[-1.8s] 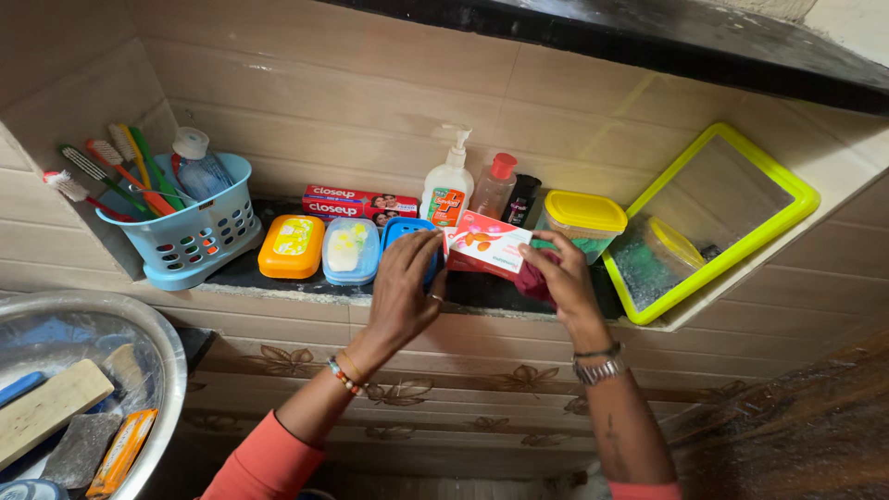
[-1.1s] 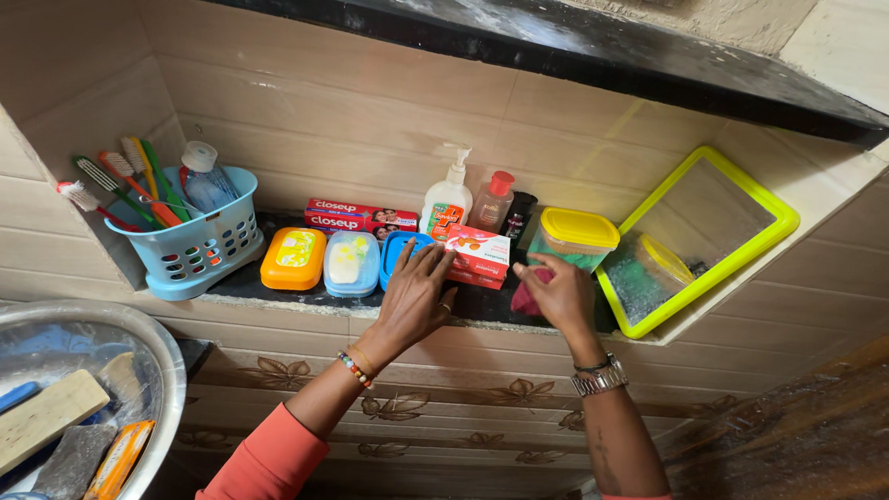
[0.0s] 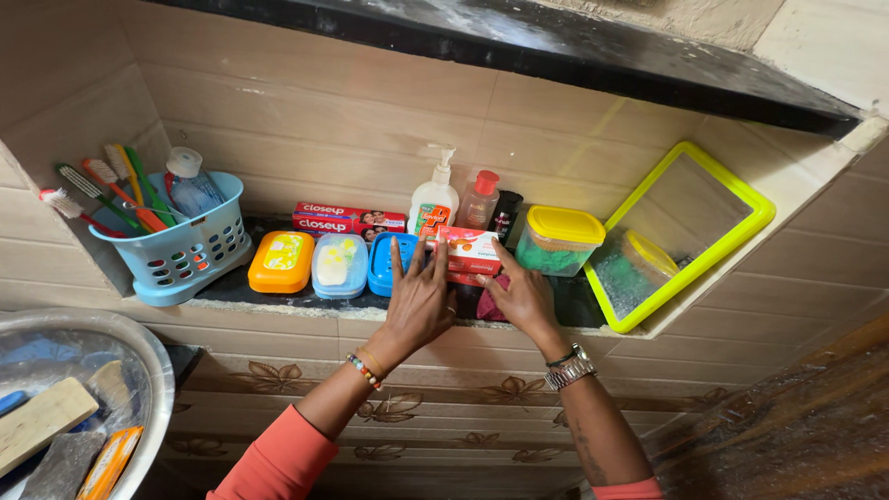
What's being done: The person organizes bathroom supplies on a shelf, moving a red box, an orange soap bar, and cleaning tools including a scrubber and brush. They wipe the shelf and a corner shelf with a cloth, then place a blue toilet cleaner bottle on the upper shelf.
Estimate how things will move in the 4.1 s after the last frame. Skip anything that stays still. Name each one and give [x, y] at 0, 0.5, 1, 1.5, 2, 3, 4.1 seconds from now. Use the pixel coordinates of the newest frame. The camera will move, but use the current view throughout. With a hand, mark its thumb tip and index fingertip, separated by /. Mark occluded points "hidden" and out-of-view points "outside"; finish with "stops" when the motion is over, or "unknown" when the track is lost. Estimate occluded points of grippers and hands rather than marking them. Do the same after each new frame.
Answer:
maroon cloth: [493, 299] [490, 309] [490, 310] [494, 312] [509, 348] [281, 474] [266, 457]
left hand: [451, 298]/[437, 237] [452, 300]/[440, 247] [453, 299]/[441, 244] [458, 294]/[440, 244] [374, 394]/[389, 352] outside outside
right hand: [479, 277]/[495, 237] [481, 288]/[502, 243] [478, 293]/[497, 244] [480, 298]/[504, 244] [509, 319]/[539, 299] [267, 449]/[268, 429] [259, 422]/[258, 417]

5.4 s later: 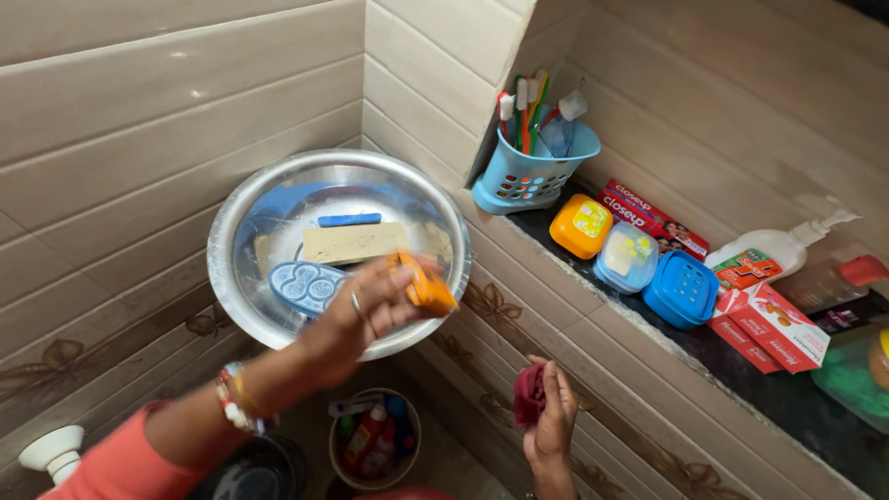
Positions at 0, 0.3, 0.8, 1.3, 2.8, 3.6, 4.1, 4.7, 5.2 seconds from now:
red and white soap box: [779, 326] [779, 326] [779, 326] [779, 326] [779, 326] [754, 314] [747, 312] [750, 318] [739, 313]
maroon cloth: [529, 394] [545, 376] [570, 383] [582, 387] outside [788, 453] [785, 453] [778, 431] [763, 422]
orange wrapped soap bar: [424, 283] [497, 344] [554, 399] [544, 377] [803, 428] [788, 393] [788, 386] [798, 374] [798, 380]
left hand: [400, 271]/[434, 270] [479, 347]/[498, 332] [552, 409]/[555, 367] [534, 383]/[552, 359] [737, 375]/[759, 318] [756, 349]/[769, 308] [748, 343]/[768, 302] [741, 341]/[762, 297] [745, 338]/[759, 299]
right hand: [554, 368]/[534, 358] [570, 375]/[559, 352] [585, 398]/[575, 377] [595, 386]/[584, 375] [820, 462]/[847, 457] [801, 407]/[824, 414] [779, 406]/[813, 401] [785, 380]/[835, 363] [776, 369]/[814, 342]

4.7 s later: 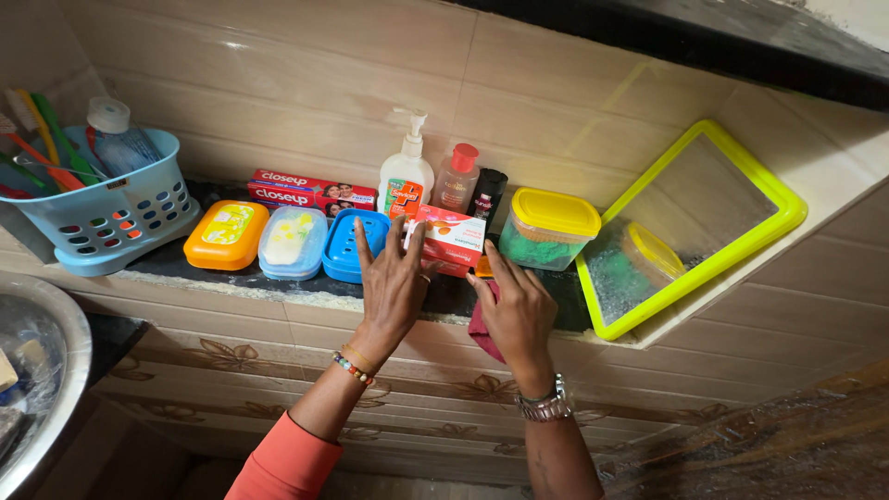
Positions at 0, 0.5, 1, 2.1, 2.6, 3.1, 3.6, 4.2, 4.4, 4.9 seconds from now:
maroon cloth: [483, 325] [481, 321] [488, 320] outside outside outside outside outside outside outside
left hand: [433, 263]/[421, 218] [434, 259]/[420, 221] [435, 263]/[415, 219] outside outside outside outside outside outside outside
right hand: [471, 278]/[490, 244] [471, 270]/[480, 234] [477, 273]/[503, 230] outside/[19, 481] outside outside outside outside/[10, 349] outside/[15, 337] outside

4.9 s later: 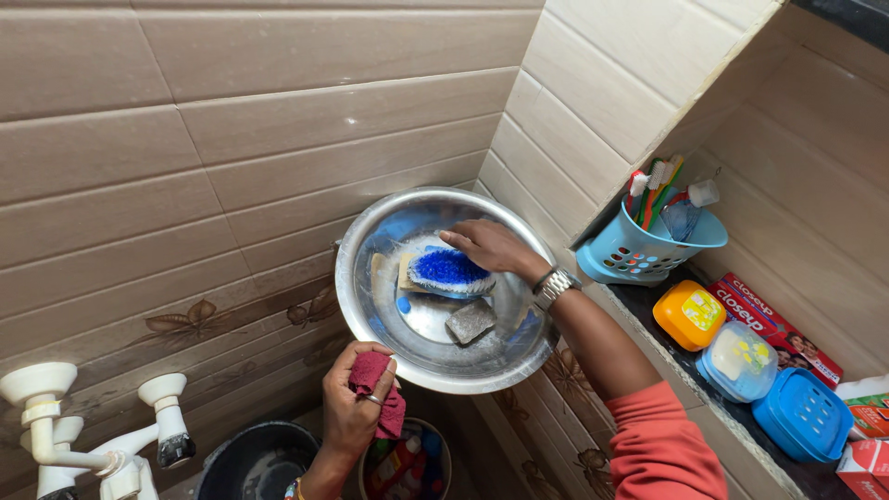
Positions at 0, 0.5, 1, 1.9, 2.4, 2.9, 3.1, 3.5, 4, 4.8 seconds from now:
maroon cloth: [376, 389] [380, 390] [379, 390] [382, 389] [387, 384] [391, 383] [392, 382] [394, 381] [397, 384] [387, 267]
blue soap bar: hidden hidden [432, 239] [458, 260] stops
grey scrubbing stone: [471, 322] [471, 322] [471, 322] [471, 322] [463, 326] [469, 263] [459, 246] stops
left hand: [394, 366]/[390, 356] [397, 367]/[393, 358] [398, 367]/[394, 358] [401, 366]/[395, 357] [406, 359]/[400, 354] [410, 358]/[404, 352] [410, 358]/[405, 352] [411, 357]/[405, 350] [404, 375]/[406, 353] [405, 282]/[409, 253]
right hand: [441, 247]/[452, 240] [425, 247]/[470, 246] [437, 241]/[444, 233] [446, 245]/[445, 237] [479, 323]/[470, 312] [483, 283]/[484, 259] [467, 260]/[475, 239] [459, 281]/[456, 223] [485, 297]/[479, 224] [479, 296]/[469, 247]

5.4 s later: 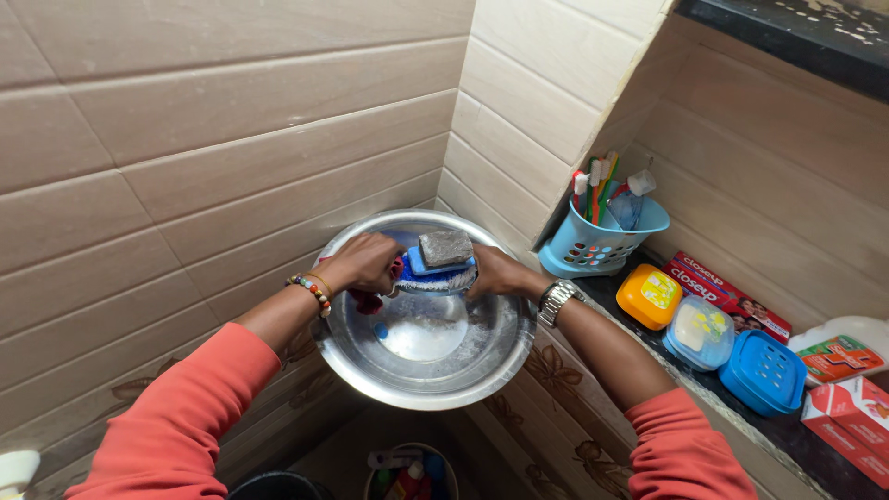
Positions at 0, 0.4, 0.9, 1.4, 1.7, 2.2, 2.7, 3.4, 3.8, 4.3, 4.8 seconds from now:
maroon cloth: [371, 289] [406, 284] [535, 329] [714, 440] outside outside outside outside outside outside outside
blue scrub brush: [435, 275] [478, 277] [623, 352] outside outside outside outside outside outside stops
blue soap bar: [435, 264] [480, 262] [636, 330] outside outside outside outside outside outside stops
grey scrubbing stone: [446, 249] [495, 243] [660, 315] outside outside outside outside outside outside outside outside
flat beige slab: hidden [442, 285] hidden hidden hidden hidden hidden hidden hidden outside outside
left hand: [387, 291]/[387, 271] [425, 286]/[427, 266] [555, 339]/[564, 313] [743, 459]/[753, 433] outside/[836, 496] outside outside outside outside outside outside
right hand: [468, 298]/[455, 254] [514, 305]/[497, 259] [654, 400]/[649, 339] outside/[880, 477] outside outside outside outside outside outside outside

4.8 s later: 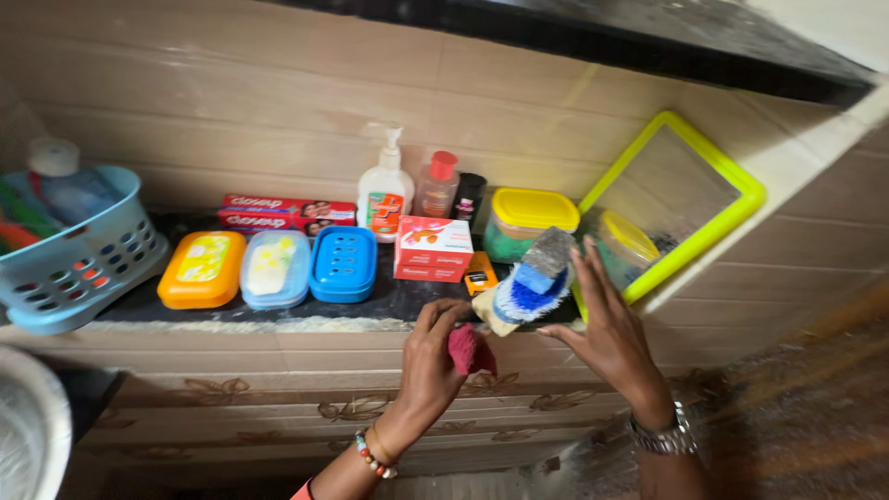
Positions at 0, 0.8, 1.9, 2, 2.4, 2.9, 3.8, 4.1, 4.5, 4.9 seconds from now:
maroon cloth: [469, 351] outside [170, 471] [175, 482] outside hidden hidden hidden hidden hidden
steel basin: [24, 431] [24, 431] [114, 390] [111, 398] outside outside outside outside outside outside
left hand: [472, 338]/[466, 304] outside/[239, 477] outside outside outside outside outside outside outside outside
right hand: [542, 332]/[579, 246] outside [106, 452]/[125, 459] [112, 466]/[133, 468] outside outside outside outside outside outside

